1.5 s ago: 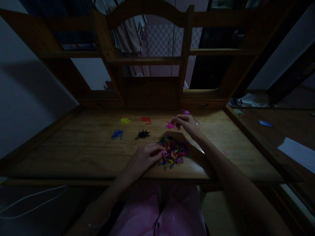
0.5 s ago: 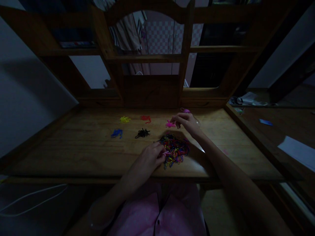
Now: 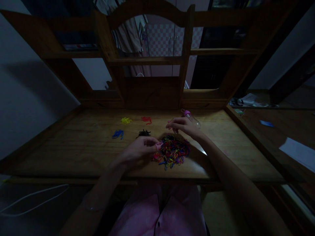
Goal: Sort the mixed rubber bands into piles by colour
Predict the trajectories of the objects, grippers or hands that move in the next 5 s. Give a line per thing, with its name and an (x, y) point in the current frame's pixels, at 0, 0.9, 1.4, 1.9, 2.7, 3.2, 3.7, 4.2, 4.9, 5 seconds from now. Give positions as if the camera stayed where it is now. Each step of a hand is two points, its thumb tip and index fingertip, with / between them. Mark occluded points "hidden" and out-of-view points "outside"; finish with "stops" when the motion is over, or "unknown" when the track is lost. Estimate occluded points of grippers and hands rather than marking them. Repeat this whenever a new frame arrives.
pink rubber band: (159, 144) (160, 125) (168, 123) hidden hidden hidden hidden hidden hidden hidden
left hand: (162, 147)/(162, 148) (162, 127)/(160, 131) (168, 123)/(169, 123) (168, 121)/(173, 118) (148, 155)/(151, 155) (145, 158)/(149, 159) (146, 156)/(150, 158) (148, 153)/(152, 156) stops
right hand: (169, 126)/(167, 129) (183, 109)/(178, 114) (183, 111)/(179, 116) (185, 110)/(181, 116) (195, 149)/(190, 145) (192, 157)/(192, 157) (195, 155)/(196, 155) (176, 167)/(169, 166) (170, 159)/(164, 159) (170, 155)/(166, 156)

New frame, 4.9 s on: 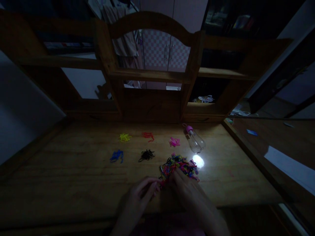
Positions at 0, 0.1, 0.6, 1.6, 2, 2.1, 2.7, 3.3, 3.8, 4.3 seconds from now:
blue rubber band: hidden hidden hidden hidden (193, 166) (192, 164) (192, 164) (192, 165) (185, 162) (184, 163)
left hand: (157, 183)/(161, 183) (157, 183)/(161, 183) (172, 200)/(173, 193) (171, 187)/(171, 191) stops
right hand: (179, 185)/(172, 184) (179, 181)/(174, 181) (206, 181)/(201, 173) (195, 178)/(187, 174) (193, 169)/(192, 169) (194, 167)/(191, 167) (194, 165)/(191, 165) (194, 163)/(193, 159) (191, 160)/(186, 160) (191, 161)/(185, 160)

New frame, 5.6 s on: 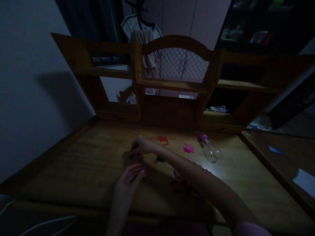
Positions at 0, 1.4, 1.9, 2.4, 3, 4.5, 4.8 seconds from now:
red rubber band: hidden hidden hidden hidden hidden (180, 164) (175, 156)
left hand: (144, 172)/(140, 166) (133, 151)/(138, 150) (140, 160)/(144, 157) (174, 173)/(177, 176) (165, 178)/(170, 178) (167, 179)/(171, 177) (168, 180)/(170, 177)
right hand: (132, 154)/(131, 154) (145, 149)/(139, 150) (203, 150)/(197, 149) (217, 174)/(211, 172) (186, 166)/(180, 167) (183, 166)/(178, 164) (176, 157)/(174, 157)

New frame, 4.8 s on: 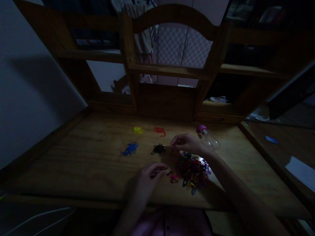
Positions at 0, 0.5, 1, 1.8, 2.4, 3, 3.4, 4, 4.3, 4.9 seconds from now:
black rubber band: (168, 173) (156, 152) hidden hidden hidden hidden hidden hidden hidden hidden
red rubber band: (172, 147) (163, 139) hidden hidden hidden hidden hidden hidden hidden hidden
black rubber band: hidden hidden hidden hidden hidden (192, 162) (161, 150) hidden hidden hidden
left hand: (164, 171)/(166, 168) (154, 156)/(157, 153) (155, 168)/(157, 165) (157, 156)/(157, 157) (162, 161)/(164, 161) (168, 170)/(170, 172) (162, 176)/(167, 172) (170, 174)/(171, 177) stops
right hand: (173, 148)/(171, 148) (166, 145)/(162, 142) (200, 155)/(195, 150) (196, 172)/(190, 166) (188, 171)/(183, 171) (195, 161)/(192, 159) (164, 151)/(164, 145) (198, 159)/(191, 153) (183, 157)/(181, 160) (184, 157)/(180, 160)

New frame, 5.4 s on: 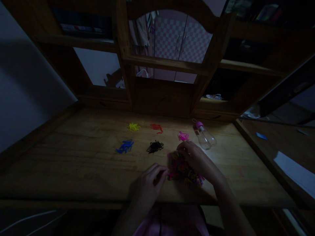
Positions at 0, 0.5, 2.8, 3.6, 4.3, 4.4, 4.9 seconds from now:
right hand: (184, 150)/(178, 151) (189, 156)/(185, 156) unknown

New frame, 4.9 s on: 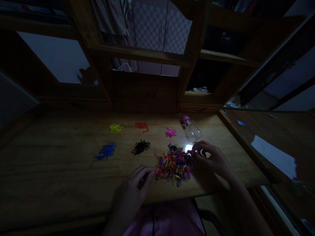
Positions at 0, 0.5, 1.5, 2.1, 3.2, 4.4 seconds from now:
pink rubber band: hidden hidden (189, 151) (184, 153) (173, 132) hidden
right hand: (195, 154)/(192, 154) (189, 153)/(186, 156) (191, 149)/(190, 149) (187, 153)/(184, 153) (177, 132)/(175, 130) (160, 156)/(155, 154)

